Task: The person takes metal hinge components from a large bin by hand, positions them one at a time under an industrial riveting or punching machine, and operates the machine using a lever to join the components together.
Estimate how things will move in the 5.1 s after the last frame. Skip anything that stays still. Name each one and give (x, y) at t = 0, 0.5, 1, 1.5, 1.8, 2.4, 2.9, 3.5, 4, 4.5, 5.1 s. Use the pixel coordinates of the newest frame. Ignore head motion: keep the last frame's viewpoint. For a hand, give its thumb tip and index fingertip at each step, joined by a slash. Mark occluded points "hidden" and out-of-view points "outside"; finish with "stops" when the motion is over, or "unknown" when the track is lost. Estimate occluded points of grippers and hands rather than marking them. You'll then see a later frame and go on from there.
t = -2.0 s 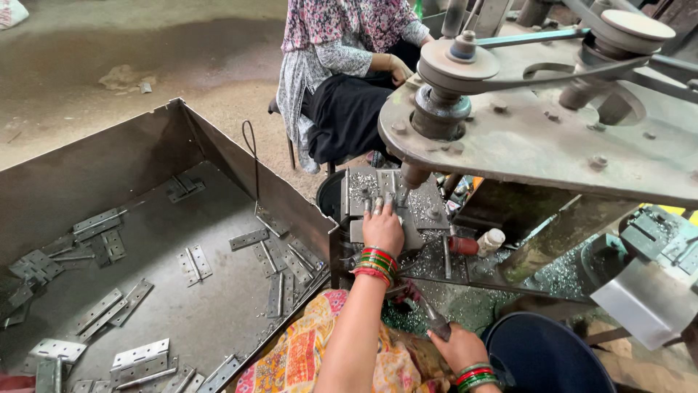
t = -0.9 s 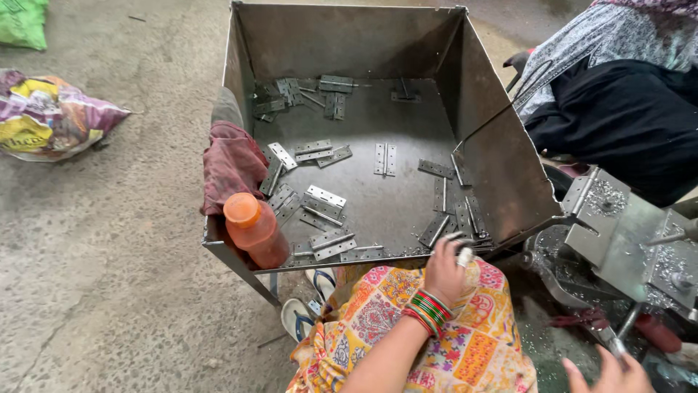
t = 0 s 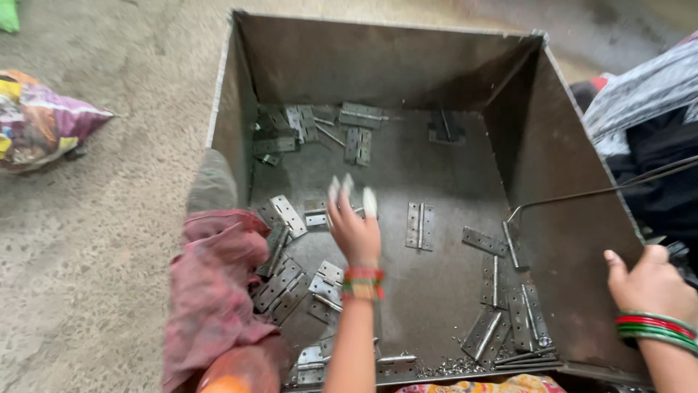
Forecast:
maroon cloth rag: (216, 289) (216, 289) (216, 289) (216, 289) (216, 289) (216, 289) (216, 289) (216, 289) (216, 289) (229, 274) (203, 276)
bunch of steel hinges: (284, 131) (266, 87) (362, 246) (393, 327) (393, 327) (393, 327) (393, 327) hidden hidden hidden hidden
bunch of steel hinges: (354, 131) (354, 131) (354, 131) (380, 132) (384, 145) (433, 272) (420, 268) stops
dark steel hinge: (445, 128) (445, 128) (445, 128) (445, 128) (445, 128) (445, 128) (456, 158) (470, 243) stops
left hand: (368, 196)/(348, 183) (295, 91)/(260, 64) (393, 249)/(383, 222) (396, 122)/(382, 98) (387, 139)/(378, 113) (444, 225)/(444, 209) (455, 173)/(458, 155) (337, 221)/(323, 210) (412, 285)/(398, 260) (309, 250)/(308, 246) (279, 212)/(255, 185)
right hand: (609, 255)/(650, 273) (624, 267)/(642, 275) (582, 270)/(635, 273) (595, 266)/(648, 273) (594, 267)/(646, 276) (588, 273)/(637, 276) (584, 261)/(631, 259) (575, 259)/(629, 257) (571, 257)/(626, 253) (568, 253)/(625, 251) (571, 257)/(635, 246)

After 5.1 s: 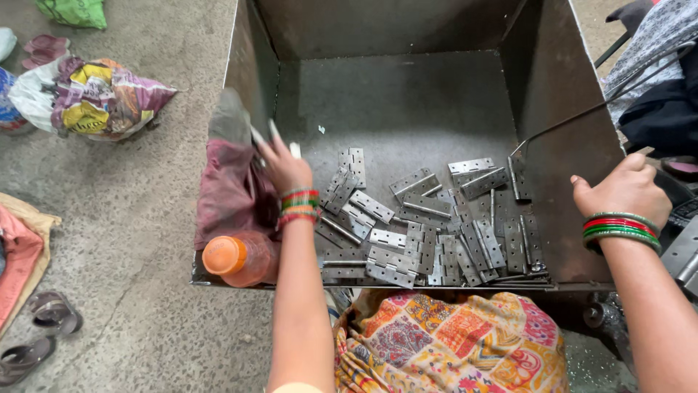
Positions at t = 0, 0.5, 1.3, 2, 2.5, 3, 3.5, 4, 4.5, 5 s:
maroon cloth rag: (232, 194) (243, 188) (264, 183) (267, 195) stops
steel hinge: (392, 266) (392, 266) (392, 266) (392, 266) (392, 266) (403, 265) (406, 264) (404, 249) (417, 240) outside
left hand: (293, 146)/(270, 121) (342, 224)/(334, 205) (354, 203)/(339, 187) (337, 198)/(322, 188) (364, 216)/(353, 201) (381, 267)/(401, 255) (380, 269)/(399, 255) (396, 262)/(404, 250) (407, 239)/(414, 216) (683, 347)/(681, 306)
right hand: (577, 179)/(647, 161) (576, 177)/(652, 154) (570, 176)/(631, 166) (567, 173)/(629, 165) (566, 172)/(625, 161) (569, 173)/(630, 163) (538, 252)/(581, 227) (468, 374)/(475, 355) outside outside

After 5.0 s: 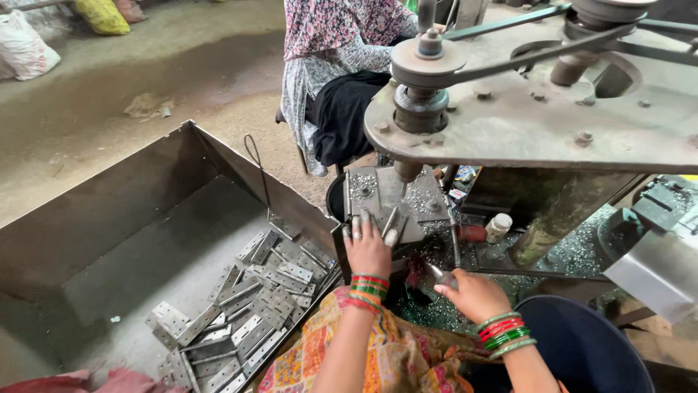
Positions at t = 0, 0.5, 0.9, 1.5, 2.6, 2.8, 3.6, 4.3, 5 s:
machine lever handle: (445, 279) (445, 282) (448, 305) (446, 287) (448, 311) (448, 312) (449, 293) (449, 294) (446, 318)
steel hinge: (389, 224) (397, 217) (392, 209) (390, 195) (390, 187) (387, 185) (399, 211) (392, 211) (392, 204)
left hand: (389, 233)/(371, 217) (405, 238)/(395, 228) (398, 228)/(392, 219) (391, 215)/(389, 212) (393, 210)/(392, 207) (392, 208)/(391, 207) (412, 225)/(408, 215) (398, 232)/(392, 224) (394, 226)/(391, 221)
right hand: (438, 289)/(457, 287) (439, 300)/(462, 297) (440, 315)/(458, 309) (442, 309)/(463, 305) (440, 324)/(463, 322) (442, 325)/(457, 322) (440, 308)/(463, 303) (440, 312)/(465, 309) (439, 326)/(455, 323)

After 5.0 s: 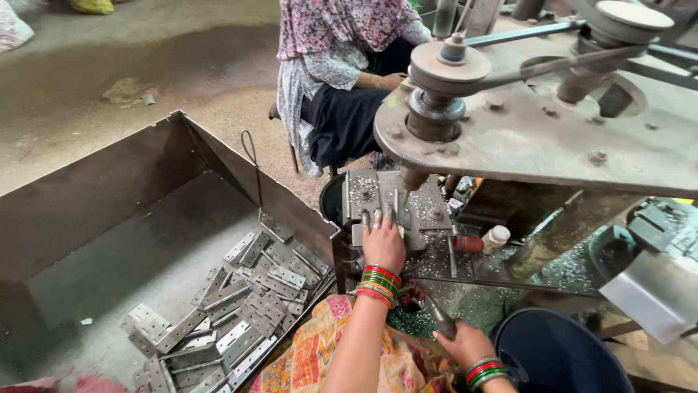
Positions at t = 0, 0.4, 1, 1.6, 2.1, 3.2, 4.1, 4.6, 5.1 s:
machine lever handle: (443, 322) (443, 320) (445, 311) (450, 301) (455, 303) (446, 302) (450, 308) (448, 301) (449, 299)
steel hinge: (395, 205) (391, 198) (390, 188) hidden hidden hidden hidden hidden hidden
steel hinge: hidden hidden hidden hidden (249, 291) (400, 216) (399, 207) (395, 199) (395, 191)
left hand: (396, 228)/(392, 222) (396, 226)/(391, 220) (394, 226)/(393, 226) (321, 287)/(309, 274) (252, 303)/(253, 288) (403, 242)/(398, 235) (400, 231)/(397, 227) (397, 225)/(394, 222) (398, 216)/(394, 218)
right hand: (435, 329)/(451, 327) (436, 328)/(455, 327) (435, 319)/(453, 316) (440, 315)/(458, 312) (446, 317)/(467, 313) (437, 319)/(464, 314) (441, 323)/(457, 323) (440, 316)/(464, 314) (441, 316)/(465, 312)

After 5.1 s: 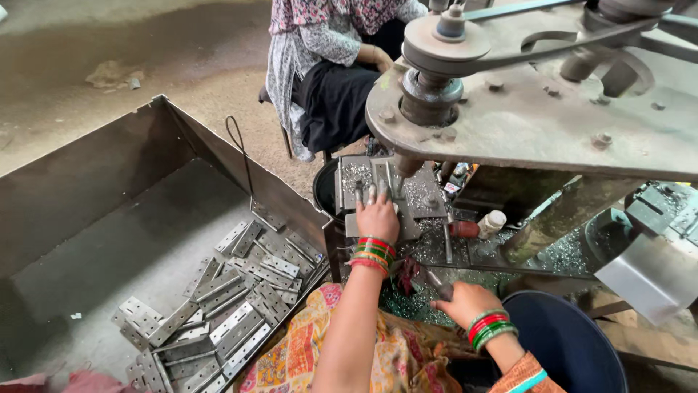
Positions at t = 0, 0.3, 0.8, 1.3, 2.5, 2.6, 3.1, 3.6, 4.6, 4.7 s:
machine lever handle: (442, 288) (439, 304) (445, 291) (441, 295) (442, 303) (442, 292) (440, 293) (437, 289) (437, 294) (444, 298)
steel hinge: (387, 181) (384, 175) (382, 225) (391, 217) (391, 204) (393, 204) (389, 198) (386, 192) (379, 185) (377, 171)
left hand: (391, 207)/(387, 209) (388, 202)/(387, 200) (404, 252)/(403, 239) (399, 237)/(396, 218) (397, 228)/(392, 224) (398, 224)/(392, 221) (394, 226)/(390, 219) (392, 228)/(387, 219) (382, 215)/(382, 211) (379, 211)/(376, 203)
right hand: (434, 305)/(458, 301) (432, 317)/(451, 317) (437, 305)/(457, 301) (431, 310)/(456, 304) (432, 316)/(444, 314) (437, 308)/(453, 307) (441, 309)/(453, 304) (441, 306)/(451, 300) (438, 313)/(449, 307) (440, 315)/(455, 309)

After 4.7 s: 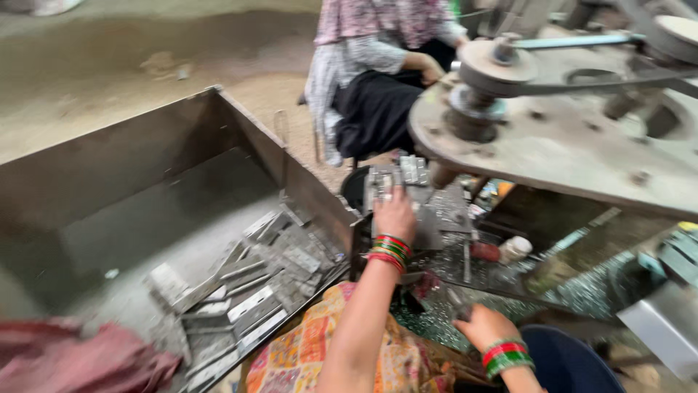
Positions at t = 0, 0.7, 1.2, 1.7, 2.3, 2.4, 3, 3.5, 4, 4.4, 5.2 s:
machine lever handle: (460, 308) (474, 306) (471, 304) (461, 308) (458, 304) (458, 310) (459, 315) (460, 318) (458, 321) (463, 311) (464, 311)
steel hinge: hidden (228, 263) (241, 278) (397, 222) (416, 217) (415, 210) (418, 207) (421, 208) (422, 199) (420, 195) (421, 182)
left hand: (407, 211)/(405, 203) (244, 290)/(242, 263) (244, 290)/(244, 278) (402, 237)/(390, 212) (419, 241)/(413, 227) (420, 234)/(413, 224) (423, 230)/(415, 219) (424, 229)/(417, 226) (423, 221)/(418, 217) (420, 218)/(416, 218) (422, 213)/(419, 211)

